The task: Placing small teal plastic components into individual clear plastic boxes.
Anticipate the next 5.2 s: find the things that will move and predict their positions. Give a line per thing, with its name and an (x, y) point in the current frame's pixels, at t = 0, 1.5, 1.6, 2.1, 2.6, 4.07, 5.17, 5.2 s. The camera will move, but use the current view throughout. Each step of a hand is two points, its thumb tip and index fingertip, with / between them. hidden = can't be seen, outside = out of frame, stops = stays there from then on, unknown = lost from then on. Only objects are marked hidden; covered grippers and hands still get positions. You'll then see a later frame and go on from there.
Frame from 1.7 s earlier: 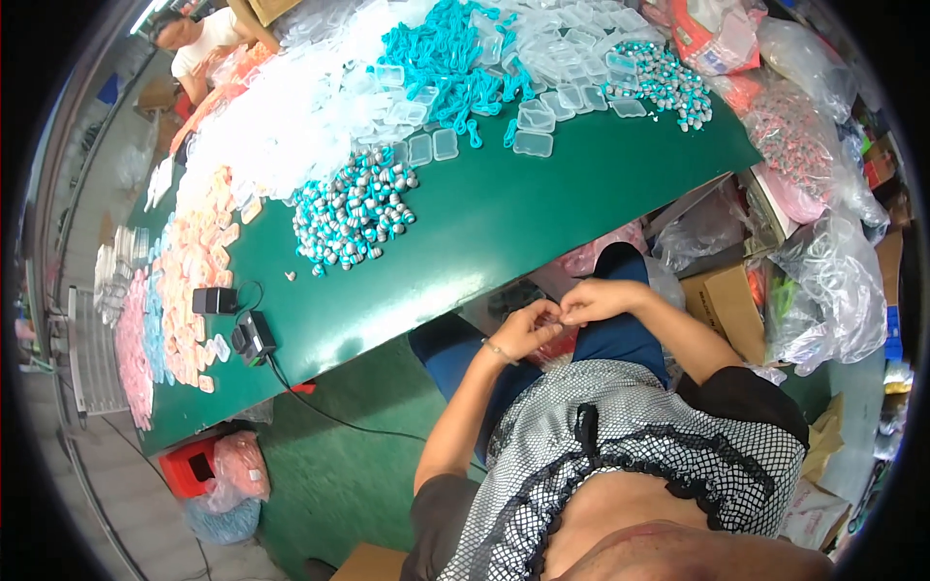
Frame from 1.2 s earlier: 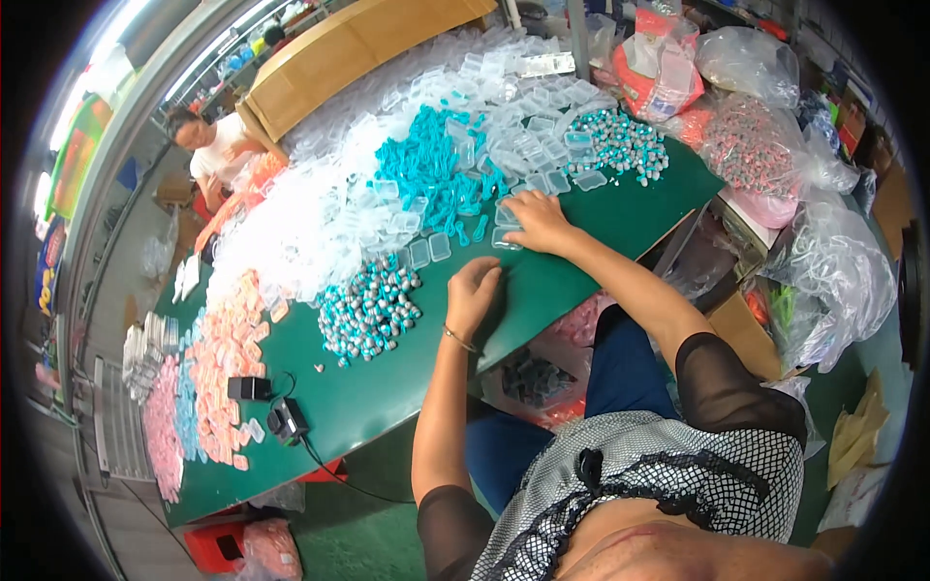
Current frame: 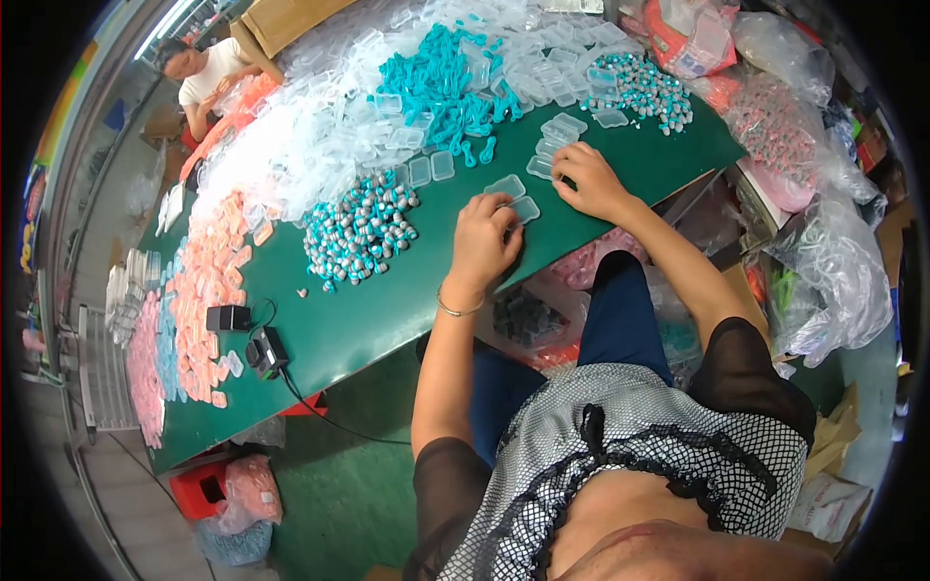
clear hinged plastic box: (513, 199) (478, 236) (478, 238) (472, 250) (454, 260) (398, 302) stops
clear hinged plastic box: (545, 160) (510, 246) stops
clear hinged plastic box: hidden (575, 194) (575, 200) (553, 208) (558, 226) (582, 189) (541, 215) (539, 216)
clear hinged plastic box: (610, 116) (610, 116) (610, 116) (610, 116) (610, 116) (605, 117) (580, 191) (578, 192)
left hand: (517, 229)/(512, 224) (511, 261)/(510, 250) (510, 263)/(509, 251) (509, 270)/(505, 263) (493, 277)/(489, 269) (579, 223)/(572, 194) (540, 245)/(531, 213) (540, 245)/(530, 212)
right hand: (560, 184)/(561, 177) (582, 167)/(594, 169) (593, 187)/(607, 184) (560, 227)/(569, 199) (559, 200)/(558, 194) (609, 126)/(608, 122) (608, 189)/(599, 185) (608, 192)/(601, 187)

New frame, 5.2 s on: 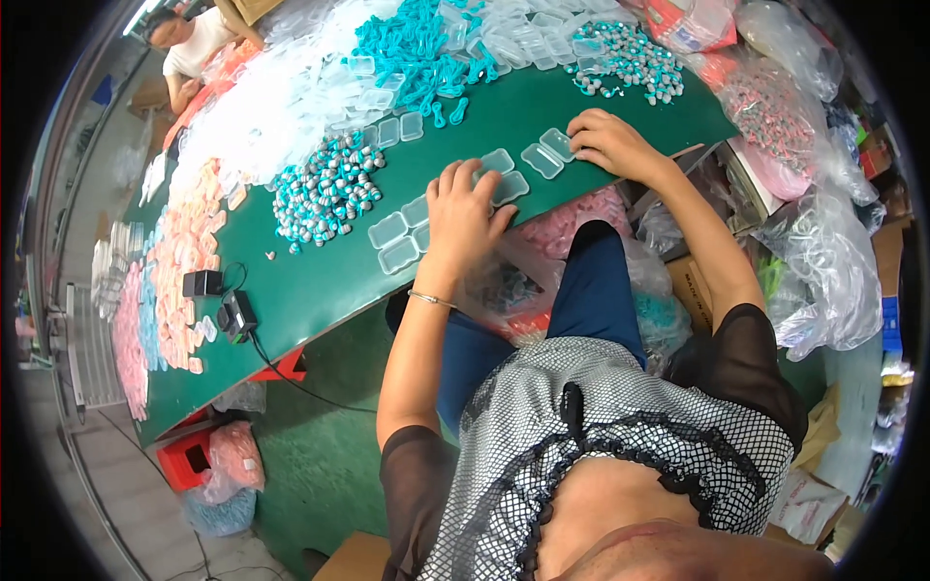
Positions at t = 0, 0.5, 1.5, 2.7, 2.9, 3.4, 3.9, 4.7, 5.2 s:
clear hinged plastic box: (501, 176) (504, 172) hidden (454, 202) stops
clear hinged plastic box: (549, 154) (528, 154) (501, 174) (480, 183) stops
clear hinged plastic box: hidden hidden (534, 126) (534, 154) (528, 144) (522, 145) (515, 152) hidden hidden
clear hinged plastic box: hidden hidden (549, 138) (571, 154) (571, 156) (561, 156) stops
clear hinged plastic box: hidden hidden hidden hidden hidden hidden (537, 64) (527, 96) (553, 96)
clear hinged plastic box: hidden hidden hidden hidden hidden hidden hidden (536, 112) (567, 117)
left hand: (507, 207)/(497, 173) (515, 204)/(498, 163) (509, 203)/(496, 171) (534, 191)/(530, 178) (560, 184)/(556, 156) (567, 190)/(562, 164) (556, 195)/(553, 182) (535, 163)/(532, 138) (555, 102)/(545, 82)
right hand: (584, 156)/(576, 151) (536, 179)/(544, 169) (569, 145)/(548, 126) (573, 134)/(565, 129) (569, 130)/(565, 126) (545, 70)/(546, 51) (545, 81)/(539, 58) (537, 108)/(525, 76) (571, 104)/(555, 80)

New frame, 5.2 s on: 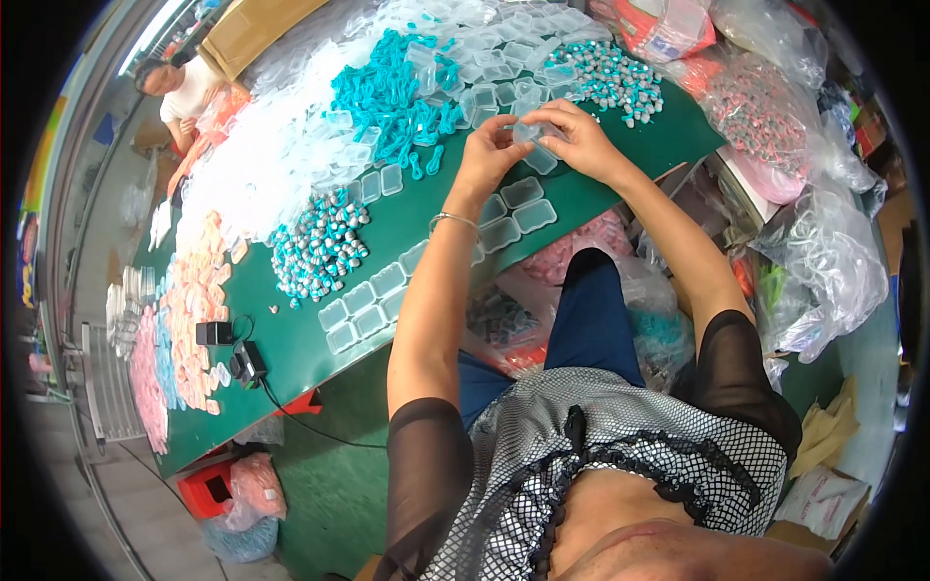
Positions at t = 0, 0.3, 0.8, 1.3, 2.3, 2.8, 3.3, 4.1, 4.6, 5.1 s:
clear hinged plastic box: (529, 132) (539, 125) (535, 147) (574, 166) (575, 185) (524, 205) stops
clear hinged plastic box: (542, 157) (562, 155) (605, 160) (614, 166) (595, 172) (572, 181) stops
clear hinged plastic box: hidden hidden hidden hidden hidden (594, 174) (594, 174) (594, 174) (626, 169) (619, 161)
clear hinged plastic box: hidden hidden hidden (508, 140) (508, 140) (515, 136) (487, 122) (613, 146) (627, 155) (646, 151)
left hand: (529, 141)/(518, 120) (536, 137)/(530, 123) (524, 146)/(520, 136) (556, 187)/(548, 178) (571, 215)/(561, 203) (513, 154)/(503, 129) (474, 136)/(472, 136) (589, 154)/(585, 143) (599, 152)/(599, 141) (581, 213)/(579, 181)
right hand: (545, 142)/(526, 120) (566, 140)/(548, 109) (615, 159)/(605, 139) (646, 176)/(625, 172) (597, 194)/(606, 184) (544, 122)/(546, 115) (574, 117)/(575, 112) (626, 165)/(625, 145) (657, 182)/(651, 165) (665, 171)/(656, 155)

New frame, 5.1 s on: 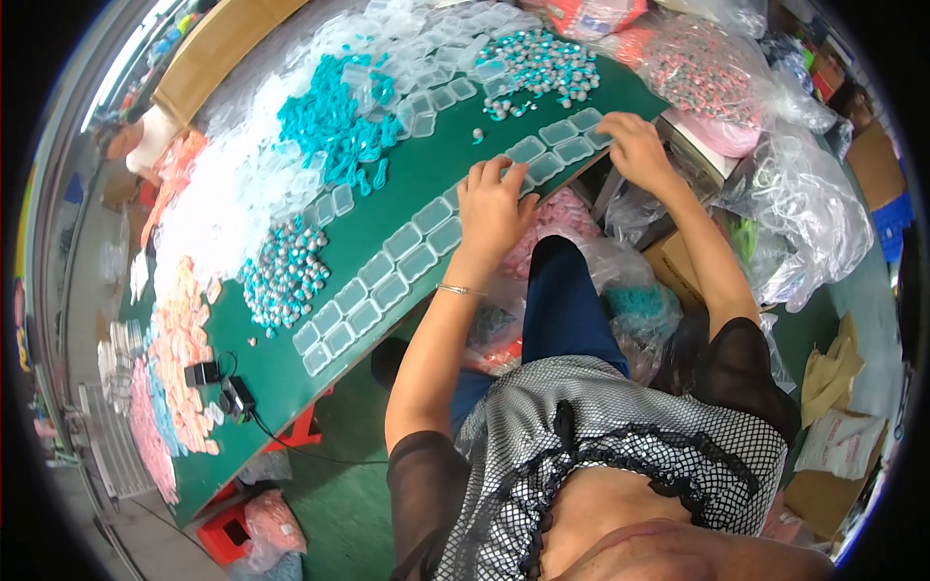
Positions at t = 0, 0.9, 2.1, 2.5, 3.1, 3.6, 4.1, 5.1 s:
clear hinged plastic box: (567, 141) (558, 137) (530, 152) stops
clear hinged plastic box: (591, 126) hidden hidden (560, 136) stops
clear hinged plastic box: hidden hidden (458, 121) (485, 101) (614, 119) (602, 124) (589, 124) (591, 124)
bunch of teal plastic components: hidden hidden hidden hidden (351, 148) (351, 148) (354, 126) (344, 117)
left hand: (533, 198)/(526, 166) (439, 273)/(414, 244) (413, 282)/(398, 271) (411, 285)/(400, 275) (401, 289)/(393, 276) (418, 163)/(410, 143) (389, 143)/(380, 138) (363, 120)/(359, 116)
right hand: (615, 143)/(604, 129) (582, 134)/(574, 117) (472, 127)/(469, 121) (486, 110)/(481, 108) (638, 101)/(631, 101) (614, 145)/(613, 135) (620, 140)/(614, 136) (622, 141)/(609, 132)

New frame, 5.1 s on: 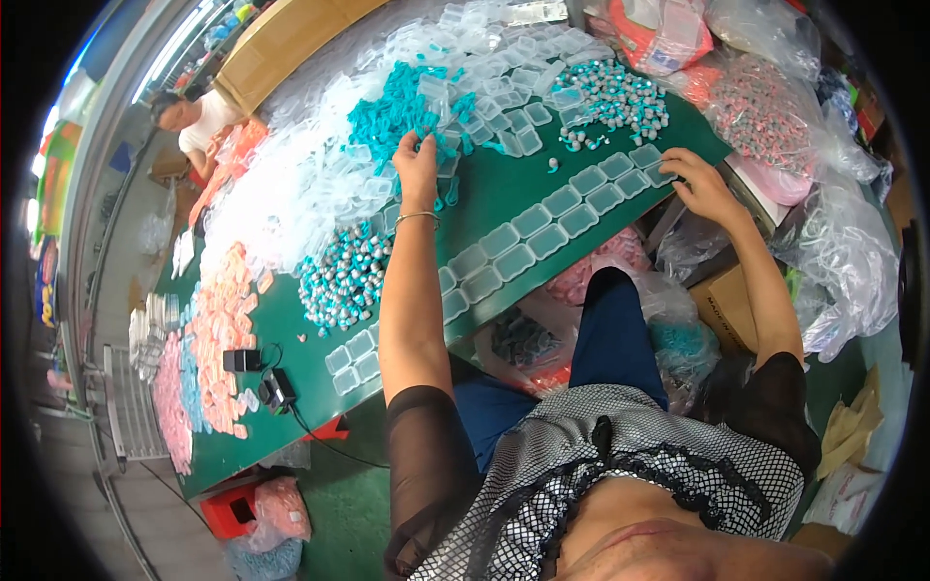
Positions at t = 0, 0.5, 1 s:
bunch of teal plastic components: (423, 138) (494, 168) (464, 200)
left hand: (431, 138)/(427, 134) (496, 153)/(496, 140) (481, 159)/(482, 151)
right hand: (680, 183)/(668, 173) (570, 150)/(556, 130) (504, 160)/(493, 148)

